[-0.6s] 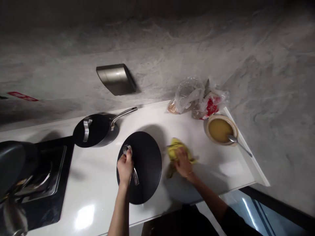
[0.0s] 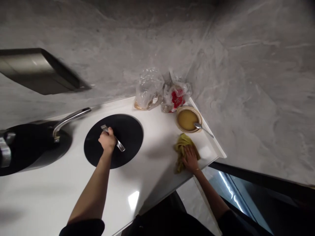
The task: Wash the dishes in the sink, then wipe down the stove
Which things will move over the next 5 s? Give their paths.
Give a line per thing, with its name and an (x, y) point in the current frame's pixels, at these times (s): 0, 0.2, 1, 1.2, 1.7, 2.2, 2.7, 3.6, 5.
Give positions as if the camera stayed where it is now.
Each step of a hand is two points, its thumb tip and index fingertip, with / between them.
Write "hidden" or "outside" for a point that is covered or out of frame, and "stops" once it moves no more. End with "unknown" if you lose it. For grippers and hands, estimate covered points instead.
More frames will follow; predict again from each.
yellow cleaning cloth: (186, 151) (204, 150) (206, 152) (181, 156) (125, 174) (92, 144) (130, 127) (66, 131) (110, 181)
large black lid with metal handle: (114, 140) (114, 140) (96, 179) (57, 220) outside outside outside (35, 235) (38, 233)
small black saucepan with lid: (31, 147) (31, 147) (31, 147) (31, 147) (31, 147) (31, 147) (31, 147) (34, 147) (81, 173)
left hand: (111, 128)/(110, 135) (110, 128)/(110, 135) (72, 168)/(76, 181) (11, 222)/outside outside outside outside (34, 212)/(38, 211) (84, 222)/(100, 222)
right hand: (183, 154)/(183, 144) (200, 150)/(204, 145) (198, 153)/(202, 147) (169, 168)/(173, 158) (115, 181)/(116, 169) (82, 158)/(85, 147) (120, 132)/(126, 124) (48, 127)/(62, 128) (103, 187)/(98, 177)

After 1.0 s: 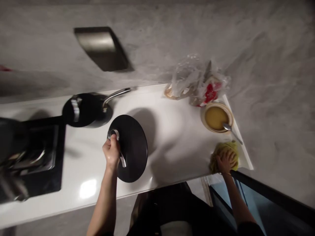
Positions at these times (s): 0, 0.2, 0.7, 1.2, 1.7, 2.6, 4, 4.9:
yellow cleaning cloth: (225, 156) (196, 152) (144, 153) (124, 120) (155, 113) (110, 104) (132, 156) (134, 142)
large black lid with metal handle: (127, 148) (102, 168) (53, 225) (65, 212) (75, 202) (86, 172) stops
small black saucepan with lid: (87, 109) (87, 109) (87, 109) (87, 109) (87, 109) (90, 111) (118, 140) (125, 135)
left hand: (113, 134)/(114, 145) (79, 158)/(83, 171) (22, 207)/(31, 221) (53, 192)/(66, 194) (68, 179)/(76, 186) (87, 157)/(88, 157) (117, 176)/(126, 181) (127, 167)/(121, 148)
right hand: (216, 155)/(222, 150) (184, 159)/(189, 152) (138, 154)/(139, 145) (117, 129)/(120, 120) (147, 115)/(153, 109) (100, 98)/(107, 100) (131, 156)/(128, 147) (130, 151)/(125, 144)

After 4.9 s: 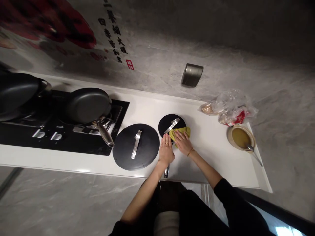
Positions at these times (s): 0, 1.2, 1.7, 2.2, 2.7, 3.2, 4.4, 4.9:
yellow cleaning cloth: (180, 134) (166, 123) (168, 108) (166, 127) (156, 131) (171, 119) (164, 138) (181, 146)
left hand: (171, 152)/(169, 136) (157, 150)/(165, 140) (158, 150)/(165, 139) (158, 151)/(165, 137) (160, 151)/(163, 136) (162, 149)/(157, 138) (171, 126)/(166, 117) (170, 128)/(165, 117)
right hand: (176, 140)/(172, 134) (161, 130)/(160, 123) (167, 109)/(167, 109) (160, 136)/(157, 124) (153, 135)/(146, 132) (171, 118)/(170, 115) (169, 136)/(165, 131) (185, 144)/(181, 139)

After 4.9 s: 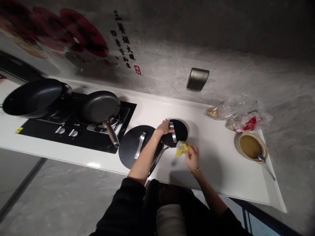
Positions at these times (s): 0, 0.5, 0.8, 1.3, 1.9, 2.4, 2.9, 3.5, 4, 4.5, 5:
yellow cleaning cloth: (183, 150) (178, 123) (183, 138) (212, 165) (215, 168) (202, 157) (188, 115) (185, 106) (202, 74) (202, 83) (190, 90)
small black saucepan with lid: (175, 132) (172, 133) (177, 132) (210, 123) (222, 127) stops
left hand: (173, 131)/(170, 119) (167, 154)/(163, 159) (174, 152)/(169, 158) (209, 141)/(207, 146) (230, 147)/(231, 152) (166, 136)/(164, 129) (144, 141)/(142, 144) stops
right hand: (187, 148)/(184, 143) (176, 128)/(175, 124) (185, 144)/(181, 143) (219, 163)/(216, 162) (231, 160)/(222, 156) (203, 155)/(205, 151) (185, 115)/(191, 112) (185, 108)/(182, 105) (195, 82)/(195, 76) (198, 88)/(200, 82) (187, 94)/(185, 94)

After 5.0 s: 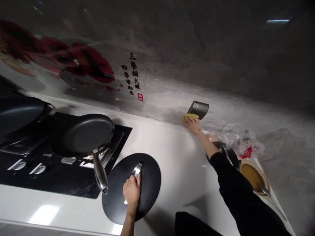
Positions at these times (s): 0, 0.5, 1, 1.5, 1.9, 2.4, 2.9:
yellow cleaning cloth: (190, 118) (207, 109) (200, 140) (164, 129) (139, 123) (151, 137) (187, 144)
large black lid with metal handle: (131, 188) (132, 188) (133, 187) (136, 182) (139, 182) (137, 182) (135, 183)
right hand: (187, 122)/(185, 121) (202, 114)/(204, 110) (197, 139)/(199, 137) (161, 132)/(160, 126) (137, 126)/(133, 121) (150, 142)/(145, 143) (192, 147)/(194, 141)

